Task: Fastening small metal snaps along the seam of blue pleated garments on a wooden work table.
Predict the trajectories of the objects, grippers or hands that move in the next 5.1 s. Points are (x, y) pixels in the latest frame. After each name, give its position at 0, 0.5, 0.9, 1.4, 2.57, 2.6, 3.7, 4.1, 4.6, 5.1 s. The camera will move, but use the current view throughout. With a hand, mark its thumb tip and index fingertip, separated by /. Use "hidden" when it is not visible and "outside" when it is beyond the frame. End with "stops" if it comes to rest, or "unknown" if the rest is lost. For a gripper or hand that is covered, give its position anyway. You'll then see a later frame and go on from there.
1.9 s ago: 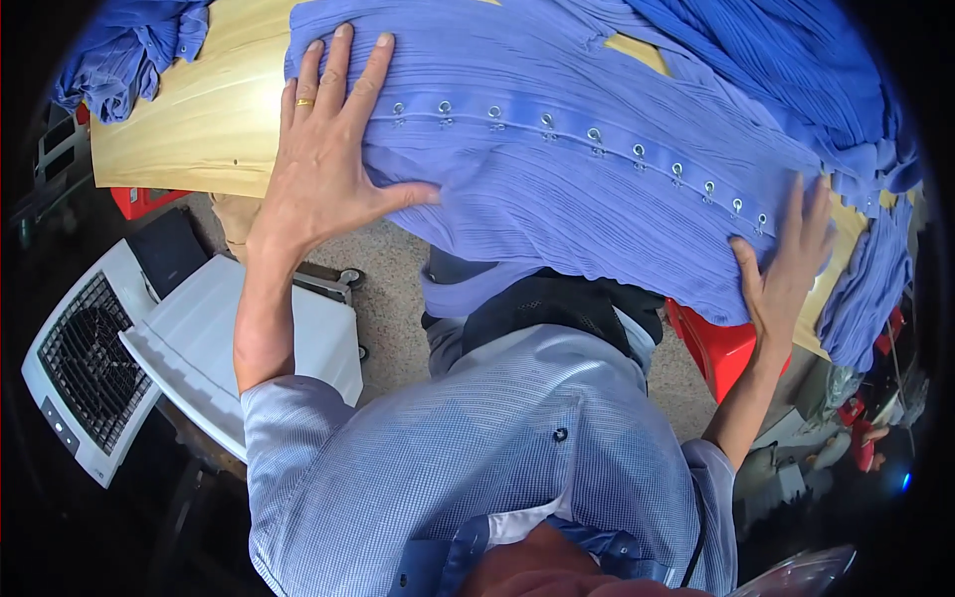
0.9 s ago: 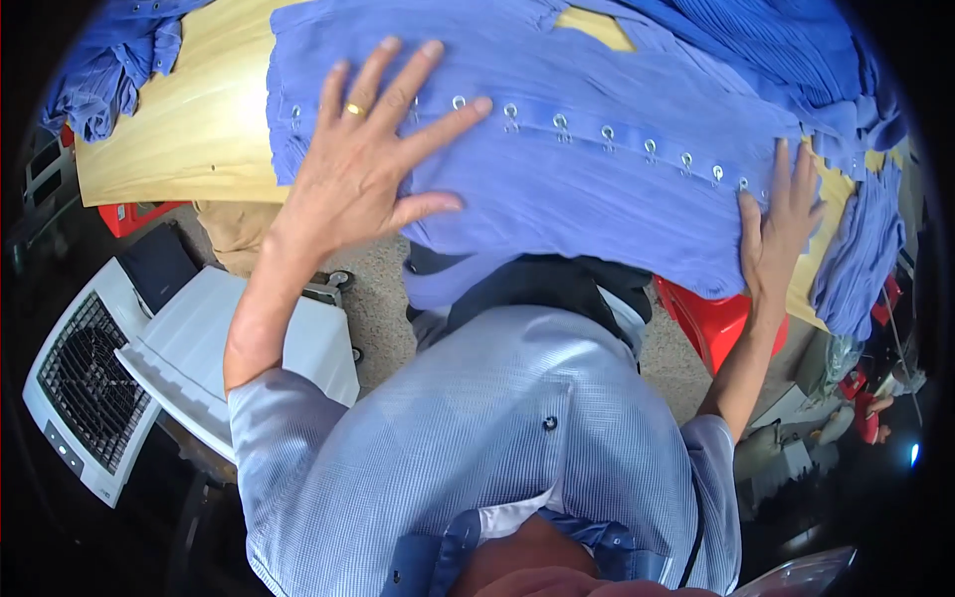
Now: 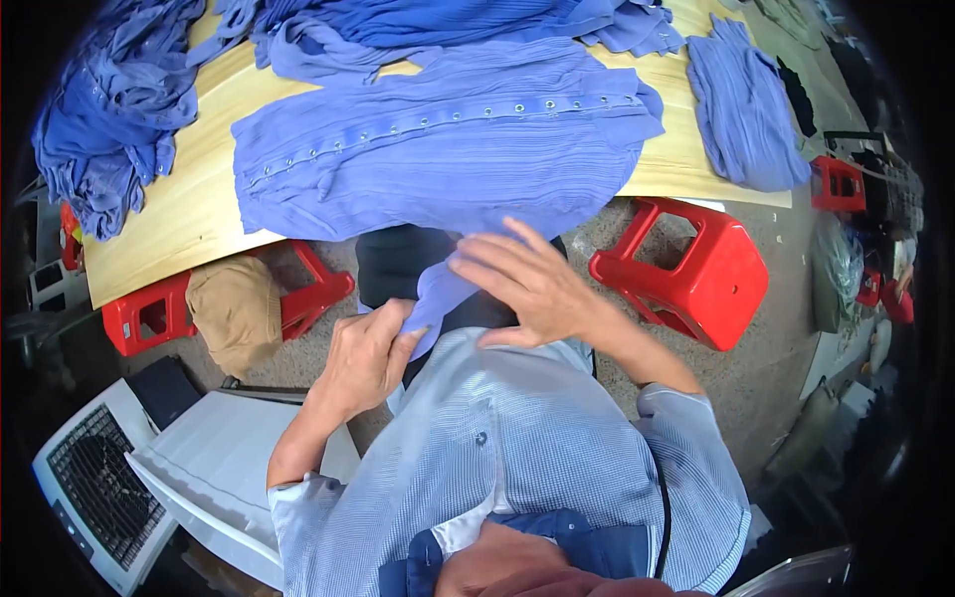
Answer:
periwinkle pleated shirt with snaps: (448, 142) (448, 155) (416, 154) (418, 150) (427, 159) (424, 160) (433, 157) (431, 153) (427, 150) (421, 149)
left hand: (416, 328)/(409, 316) (308, 302)/(313, 266) (211, 196)/(222, 199) (264, 169)/(268, 177) (257, 211)/(240, 209) (257, 212)/(238, 204) (299, 58)/(276, 65) (196, 49)/(207, 37) (176, 154)/(186, 177) (232, 165)/(249, 170)
right hand: (484, 333)/(465, 252) (583, 201)/(569, 182) (564, 126)/(560, 127) (596, 90)/(599, 98) (590, 94)/(598, 89) (585, 94)/(593, 86) (545, 68)/(554, 63) (538, 71)/(546, 52) (563, 46)/(566, 46) (593, 58)/(590, 47)

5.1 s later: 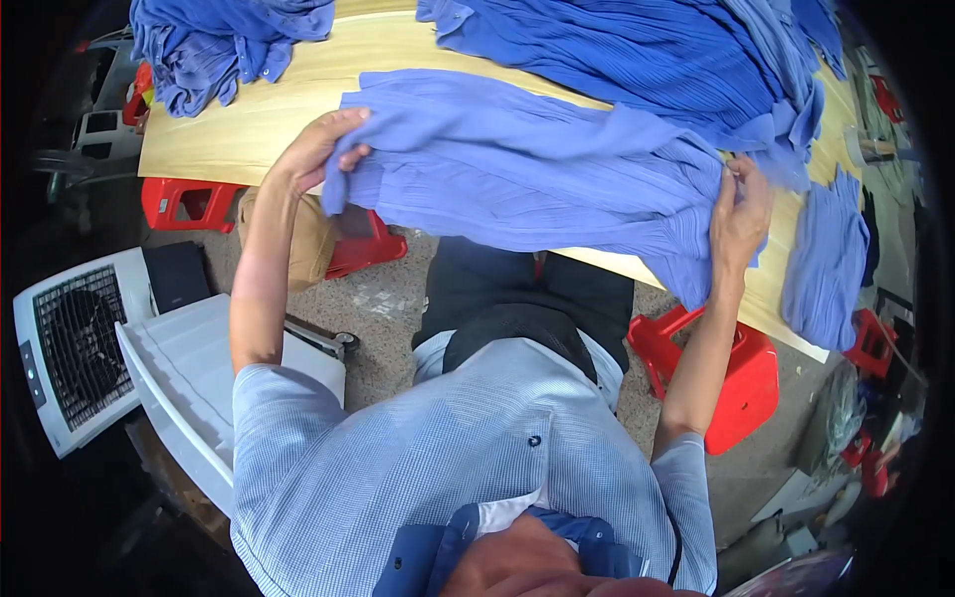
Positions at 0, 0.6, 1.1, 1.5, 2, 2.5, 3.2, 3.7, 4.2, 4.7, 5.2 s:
periwinkle pleated shirt with snaps: (537, 167) (542, 164) (539, 169) (538, 171) (545, 165) (532, 158) (560, 176) (533, 167) (517, 165) (529, 165) (567, 176)
left hand: (350, 106)/(365, 117) (334, 98)/(341, 127) (375, 111)/(371, 96) (402, 105)/(392, 91) (361, 59)/(381, 66) (352, 44)/(373, 55) outside (422, 103)/(406, 104) (371, 136)/(361, 130) (399, 134)/(346, 109) (381, 151)/(353, 140)
right hand: (733, 169)/(735, 157) (692, 140)/(693, 132) (692, 147)/(692, 134) (698, 148)/(698, 137) (697, 148)/(697, 141) (651, 134)/(663, 109) (608, 111)/(636, 76) (702, 160)/(692, 114) (713, 165)/(693, 127) (560, 180)/(585, 122) (501, 163)/(547, 106)

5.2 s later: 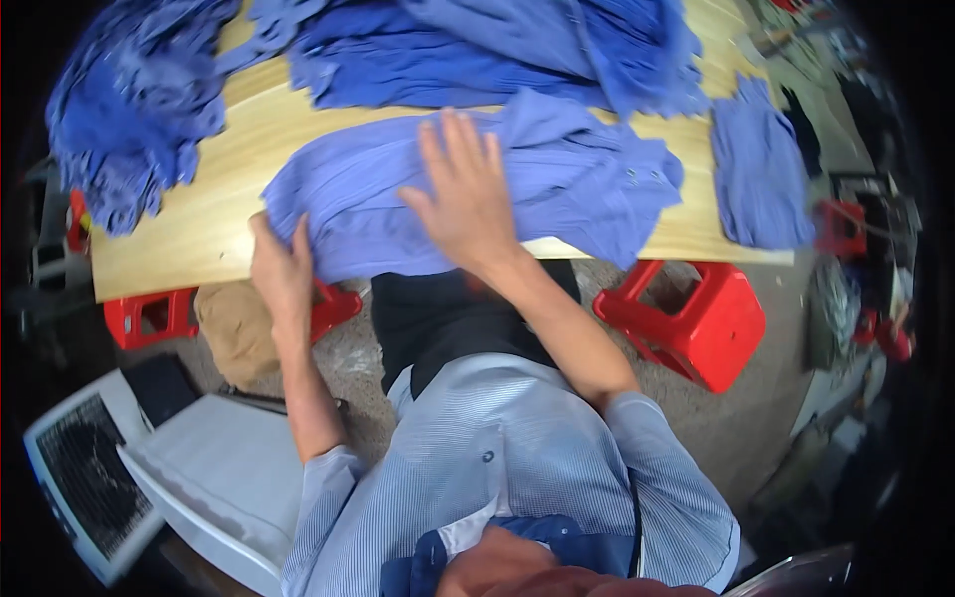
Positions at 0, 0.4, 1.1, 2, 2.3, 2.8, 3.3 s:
periwinkle pleated shirt with snaps: (470, 187) (444, 189) (558, 189) (588, 201) (606, 211) (629, 283) (815, 213)
left hand: (299, 220)/(272, 217) (248, 243)/(234, 228) (563, 163)/(561, 117) (553, 214)/(520, 181) (577, 187)/(536, 148) (641, 265)/(632, 231) (817, 190)/(794, 125)
right hand: (403, 197)/(427, 130) (351, 203)/(361, 146) (660, 153)/(602, 129) (628, 214)/(664, 183) (610, 267)/(657, 256) (644, 312)/(663, 264) (841, 222)/(837, 172)

